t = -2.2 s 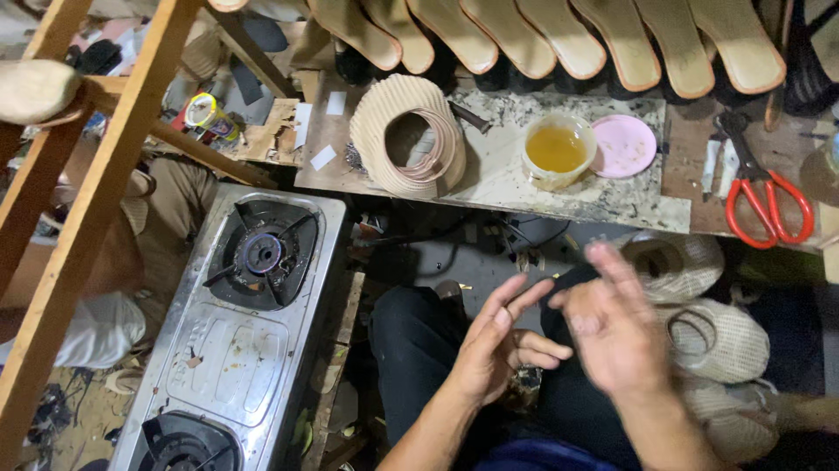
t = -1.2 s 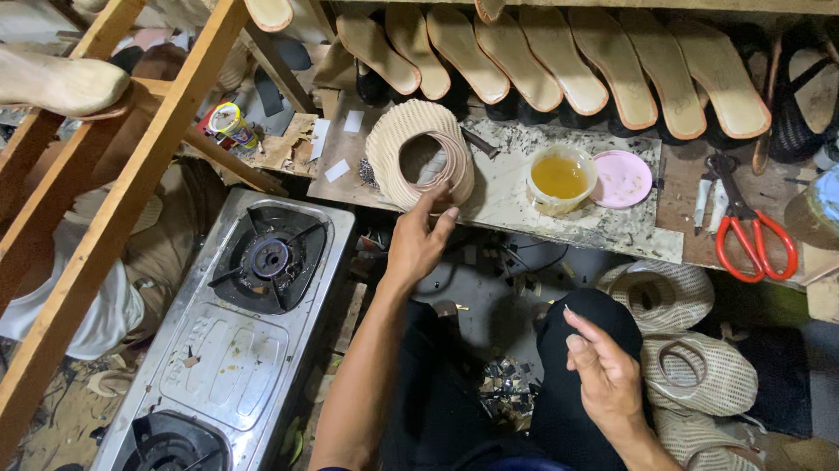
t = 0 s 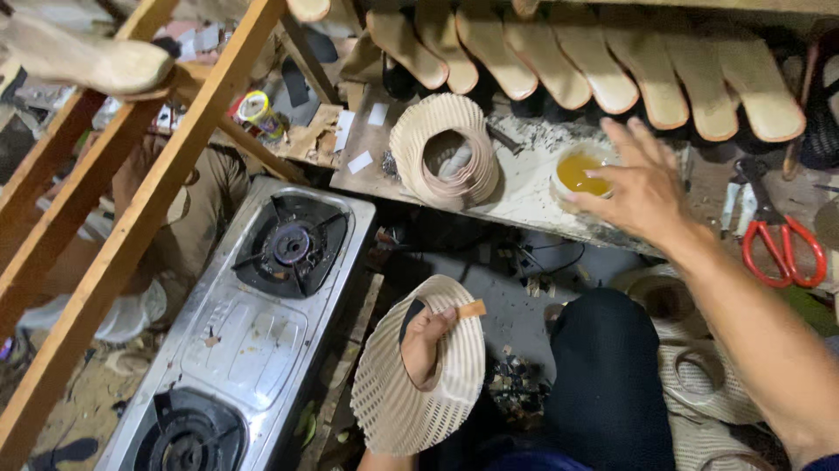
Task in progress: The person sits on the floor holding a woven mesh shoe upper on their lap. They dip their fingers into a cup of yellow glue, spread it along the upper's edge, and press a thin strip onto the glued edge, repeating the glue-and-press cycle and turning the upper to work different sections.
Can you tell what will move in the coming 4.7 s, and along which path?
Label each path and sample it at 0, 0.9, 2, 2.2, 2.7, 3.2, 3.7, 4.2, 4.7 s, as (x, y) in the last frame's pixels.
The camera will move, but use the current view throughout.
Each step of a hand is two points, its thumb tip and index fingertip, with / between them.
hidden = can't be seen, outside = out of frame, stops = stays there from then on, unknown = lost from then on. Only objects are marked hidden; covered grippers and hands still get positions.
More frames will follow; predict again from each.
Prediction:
beige woven mesh shoe upper: (422, 386) (469, 393) (476, 355) (496, 359) (477, 374) (448, 384) (485, 362) (494, 363) (485, 365)
left hand: (449, 315)/(459, 316) (494, 309)/(502, 289) (473, 293)/(484, 287) (491, 301)/(506, 289) (471, 294)/(477, 273) (453, 295)/(464, 281) (475, 297)/(488, 287) (482, 298)/(498, 291) (488, 302)/(502, 290)
right hand: (576, 203)/(592, 175) (557, 323)/(525, 305) (550, 308)/(541, 289) (541, 332)/(518, 301) (554, 307)/(532, 308) (572, 215)/(585, 189) (535, 341)/(511, 318) (544, 324)/(517, 313) (529, 325)/(526, 269)

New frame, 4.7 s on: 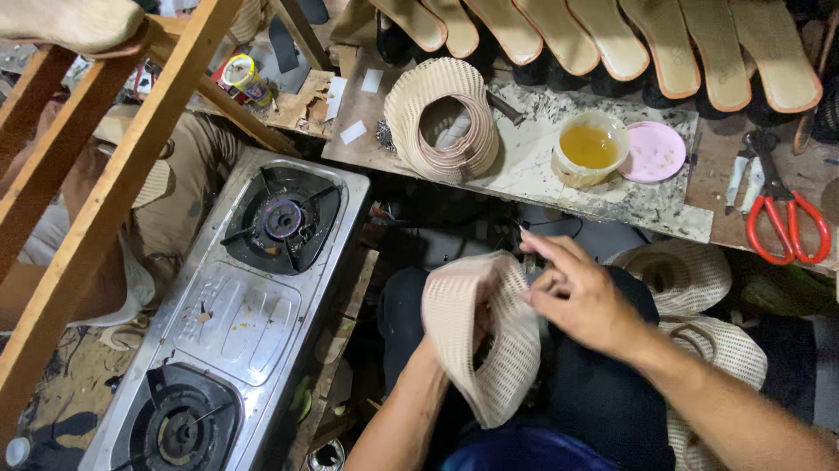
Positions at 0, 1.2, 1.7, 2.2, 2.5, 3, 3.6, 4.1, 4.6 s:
beige woven mesh shoe upper: (482, 340) (484, 347) (485, 360) (492, 358) (491, 364) (487, 349) (492, 353) (491, 345) (502, 359)
left hand: (487, 277)/(501, 265) (486, 287)/(501, 280) (496, 293)/(515, 292) (501, 303)/(518, 299) (498, 306)/(514, 306) (482, 286)/(502, 285) (489, 306)/(510, 312) (486, 303)/(510, 304) (500, 313)/(521, 315)
right hand: (528, 300)/(526, 243) (556, 304)/(527, 290) (540, 315)/(529, 278) (554, 313)/(521, 289) (558, 316)/(531, 301) (555, 317)/(528, 300) (566, 179)/(581, 133) (556, 285)/(545, 259) (557, 298)/(527, 283)

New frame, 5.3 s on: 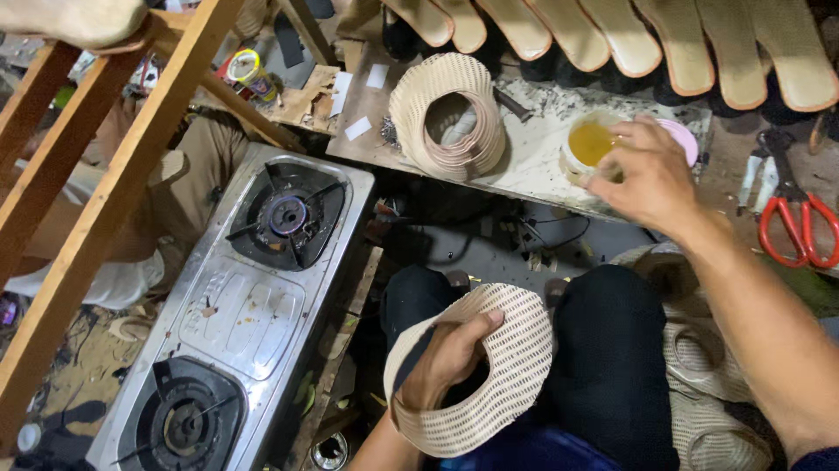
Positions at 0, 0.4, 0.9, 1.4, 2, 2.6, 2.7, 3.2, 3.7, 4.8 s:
beige woven mesh shoe upper: (496, 377) (494, 386) (493, 389) (494, 378) (489, 361) (495, 360) (499, 365) (491, 363) (498, 344) (498, 344)
left hand: (495, 315)/(512, 318) (507, 327)/(527, 312) (504, 330)/(524, 320) (495, 314)/(514, 302) (481, 299)/(507, 309) (494, 303)/(521, 291) (499, 306)/(523, 291) (484, 305)/(507, 300) (504, 301)/(513, 301) (493, 307)/(507, 291)
right hand: (585, 183)/(603, 169) (563, 310)/(525, 291) (561, 313)/(533, 302) (560, 314)/(547, 286) (569, 184)/(588, 141) (553, 295)/(531, 272) (562, 290)/(535, 267) (559, 297)/(531, 277) (563, 229)/(567, 197) (554, 294)/(529, 268)

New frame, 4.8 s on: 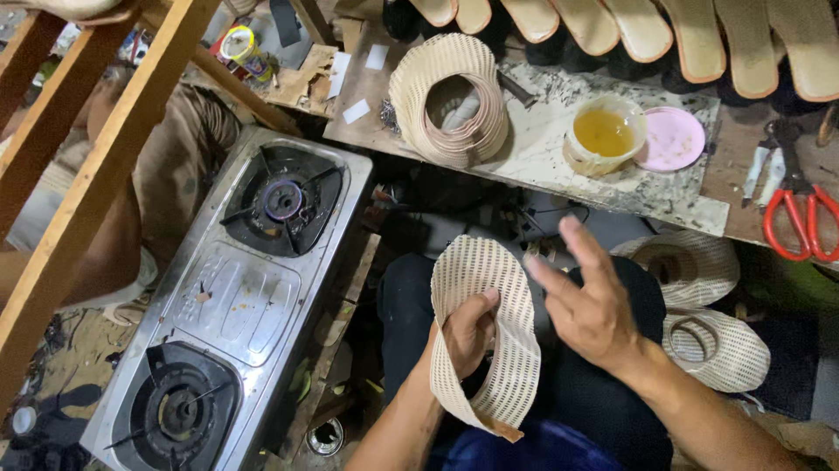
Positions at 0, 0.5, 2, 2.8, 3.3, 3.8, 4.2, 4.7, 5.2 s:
beige woven mesh shoe upper: (496, 334) (501, 331) (500, 336) (488, 310) (477, 309) (481, 310) (465, 294) (457, 298) (459, 304)
left hand: (492, 296)/(507, 281) (506, 298)/(513, 293) (507, 297)/(515, 287) (507, 294)/(515, 294) (492, 285)/(500, 284) (501, 288)/(510, 281) (483, 269)/(493, 270) (486, 295)/(493, 295) (476, 287)/(485, 288)
right hand: (554, 284)/(530, 258) (533, 301)/(534, 245) (554, 299)/(529, 282) (553, 253)/(550, 218) (561, 242)/(561, 227) (554, 311)/(523, 297) (540, 317)/(522, 301) (569, 197)/(578, 168) (587, 185)/(603, 192)

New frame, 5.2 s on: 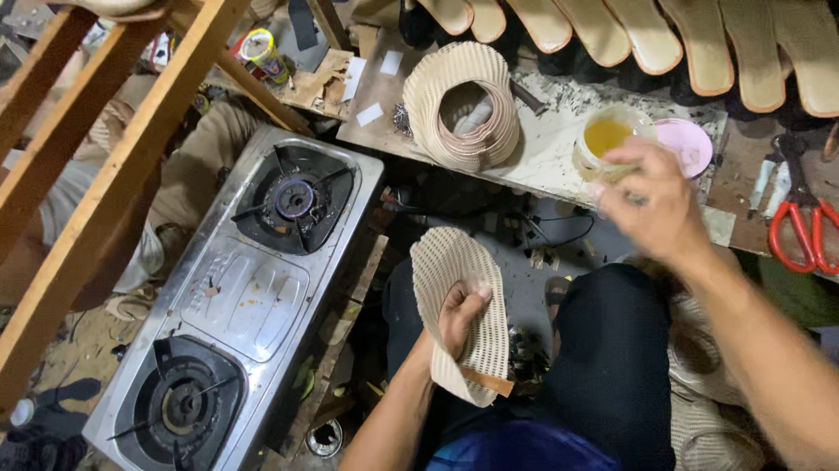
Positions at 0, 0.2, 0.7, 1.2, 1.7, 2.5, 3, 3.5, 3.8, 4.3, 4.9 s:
beige woven mesh shoe upper: (465, 307) (471, 295) (475, 297) (459, 319) (472, 330) (473, 313) (493, 320) (463, 301) (446, 313) (453, 310) outside
left hand: (483, 290)/(492, 292) (496, 285)/(510, 284) (503, 284)/(516, 285) (517, 301)/(527, 301) (512, 306)/(518, 288) (508, 296)/(521, 280) (516, 301)/(528, 288) (512, 304)/(529, 303) (507, 297)/(525, 301) (536, 335)/(549, 333) (493, 351)/(498, 349)
right hand: (596, 193)/(611, 201) (537, 340)/(522, 305) (555, 334)/(535, 327) (543, 336)/(540, 301) (555, 337)/(536, 312) (555, 353)/(530, 348) (558, 366)/(524, 359) (558, 386)/(528, 368) (563, 381)/(538, 365) (557, 402)/(602, 341) outside

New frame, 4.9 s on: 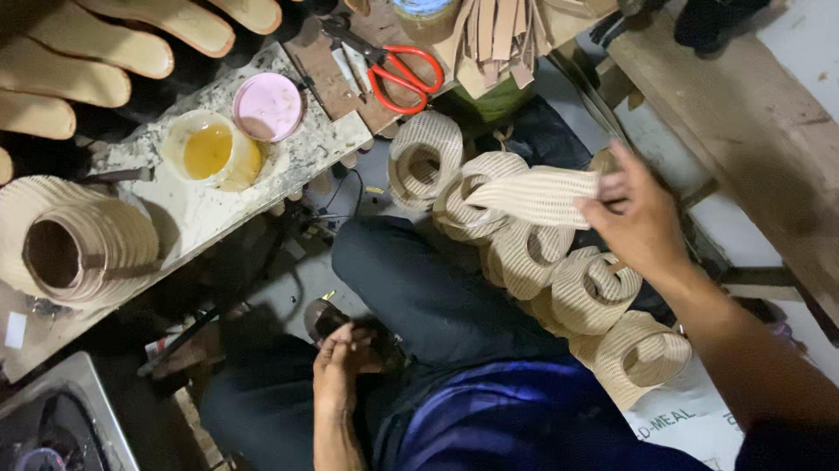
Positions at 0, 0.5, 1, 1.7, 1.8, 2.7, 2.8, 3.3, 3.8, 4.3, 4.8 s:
beige woven mesh shoe upper: (540, 198) (541, 243) (533, 235) (537, 238) (526, 227) (526, 227) (526, 227) (526, 227) hidden hidden hidden
left hand: (344, 332)/(353, 323) (363, 323)/(368, 314) (361, 326)/(365, 317) (322, 335)/(330, 313) (311, 347)/(325, 315) (286, 366)/(308, 305) (304, 359)/(322, 305) (303, 355)/(322, 318) (389, 305)/(401, 302) (365, 290)/(375, 293) (333, 298)/(337, 292)
right hand: (579, 202)/(621, 138) (523, 268)/(563, 232) (497, 267)/(528, 223) (520, 271)/(543, 229) (527, 253)/(532, 223) (384, 343)/(354, 300) (390, 336)/(363, 306) (416, 241)/(395, 220) (439, 256)/(436, 232) (369, 222)/(365, 197) (353, 235)/(341, 212)

